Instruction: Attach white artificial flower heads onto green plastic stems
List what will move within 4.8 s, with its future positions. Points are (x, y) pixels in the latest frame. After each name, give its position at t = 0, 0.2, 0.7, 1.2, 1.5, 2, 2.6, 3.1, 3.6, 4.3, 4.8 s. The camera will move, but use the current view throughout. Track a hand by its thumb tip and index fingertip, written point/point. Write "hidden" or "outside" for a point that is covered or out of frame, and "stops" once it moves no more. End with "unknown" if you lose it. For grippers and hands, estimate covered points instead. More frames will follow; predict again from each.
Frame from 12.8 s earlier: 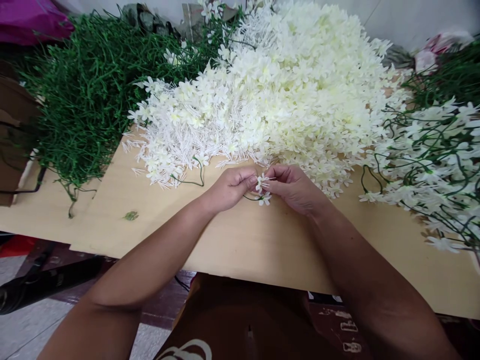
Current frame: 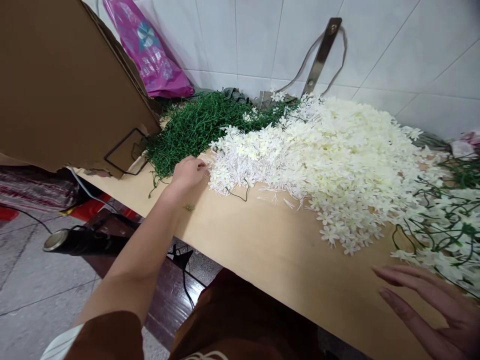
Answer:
forked green plastic stem: (244, 196) (244, 196) (260, 204) (275, 219) (275, 220) (285, 216) (301, 204) (308, 205) (279, 189) (278, 226) (281, 227)
left hand: (205, 167)/(205, 168) (211, 167)/(211, 173) (228, 189)/(229, 192) (245, 177)/(245, 172) (243, 171)/(244, 174) (240, 166)/(241, 163) (314, 213)/(306, 216) (307, 196)/(301, 199) (292, 181)/(285, 183) (290, 212)/(291, 221) (274, 180)/(277, 174)

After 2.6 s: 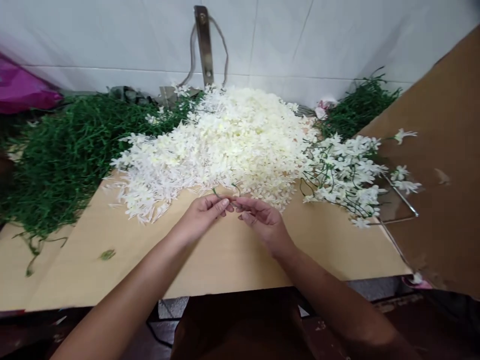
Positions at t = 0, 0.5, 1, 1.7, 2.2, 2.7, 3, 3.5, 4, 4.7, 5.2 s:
forked green plastic stem: (228, 197) (235, 195) (205, 189) (216, 223) (222, 220) stops
white flower head: hidden hidden hidden hidden hidden (219, 182) (224, 188) (230, 191) stops
left hand: (235, 203)/(235, 207) (226, 189)/(228, 192) (210, 179)/(208, 182) (223, 208)/(227, 216) (203, 182)/(205, 174) (214, 180)/(214, 182) (224, 188)/(225, 185) (228, 192)/(229, 191) (231, 195)/(229, 189) (236, 193)/(228, 186) (237, 195)/(230, 188)
right hand: (240, 214)/(237, 201) (255, 194)/(253, 185) (247, 183)/(246, 180) (232, 188)/(230, 192) (243, 186)/(242, 186) (237, 188)/(237, 191) (237, 189)/(237, 193) stops

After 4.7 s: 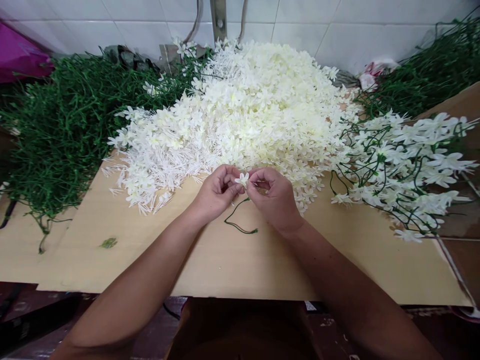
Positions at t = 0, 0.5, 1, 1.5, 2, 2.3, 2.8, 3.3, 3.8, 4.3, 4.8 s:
forked green plastic stem: (231, 221) (231, 221) (231, 221) (231, 221) (231, 221) (231, 221) (231, 221) (235, 220) (230, 207) (228, 214) (225, 215)
white flower head: (242, 180) (241, 181) (240, 180) (241, 179) (245, 178) (244, 181) (249, 188) (257, 184) (252, 183) (248, 186) (244, 191)
left hand: (249, 187)/(240, 177) (250, 188)/(242, 180) (253, 185)/(240, 178) (246, 185)/(236, 189) (244, 182)/(238, 178) (247, 184)/(240, 182) (245, 196)/(240, 197) (242, 199)/(242, 200) (239, 188)/(243, 187) (243, 191)/(245, 194) (243, 191)/(237, 197)
right hand: (248, 184)/(250, 186) (249, 185)/(248, 188) (249, 182)/(249, 189) (249, 182)/(247, 188) (247, 182)/(251, 182) (243, 183)/(251, 181) (246, 190)/(255, 188) (253, 188)/(262, 184) (248, 187)/(257, 185) (243, 189)/(253, 189) (238, 194)/(249, 195)

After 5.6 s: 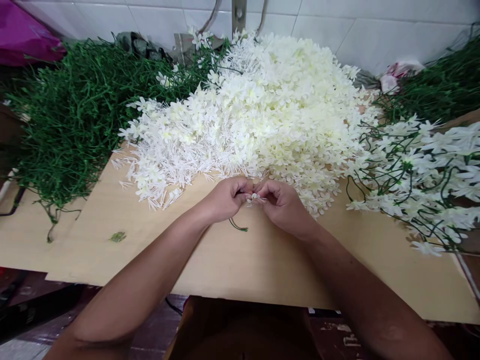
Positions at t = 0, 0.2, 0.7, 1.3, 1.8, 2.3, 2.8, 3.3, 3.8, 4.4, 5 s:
forked green plastic stem: (235, 219) (238, 216) (240, 214) (241, 215) (236, 223) (243, 231) stops
white flower head: (254, 198) (258, 190) (261, 192) (256, 199) (262, 210) (261, 207) stops
white flower head: hidden hidden hidden hidden hidden hidden hidden (221, 157) (241, 170) (250, 174) (247, 173)
left hand: (250, 196)/(248, 201) (255, 191)/(252, 199) (260, 190)/(253, 204) (264, 194)/(246, 208) (254, 185)/(248, 199) (225, 162)/(230, 166) (234, 165)/(238, 162) (218, 145)/(216, 149) (246, 165)/(239, 158) (254, 169)/(245, 167) (249, 166)/(241, 167)
right hand: (249, 199)/(259, 202) (252, 196)/(262, 197) (255, 199)/(263, 195) (247, 204)/(262, 202) (269, 206)/(263, 207) (242, 197)/(240, 197) (262, 173)/(254, 176) (261, 172)/(268, 172) (252, 173)/(255, 171) (255, 172)/(260, 173) (254, 172)/(259, 169)

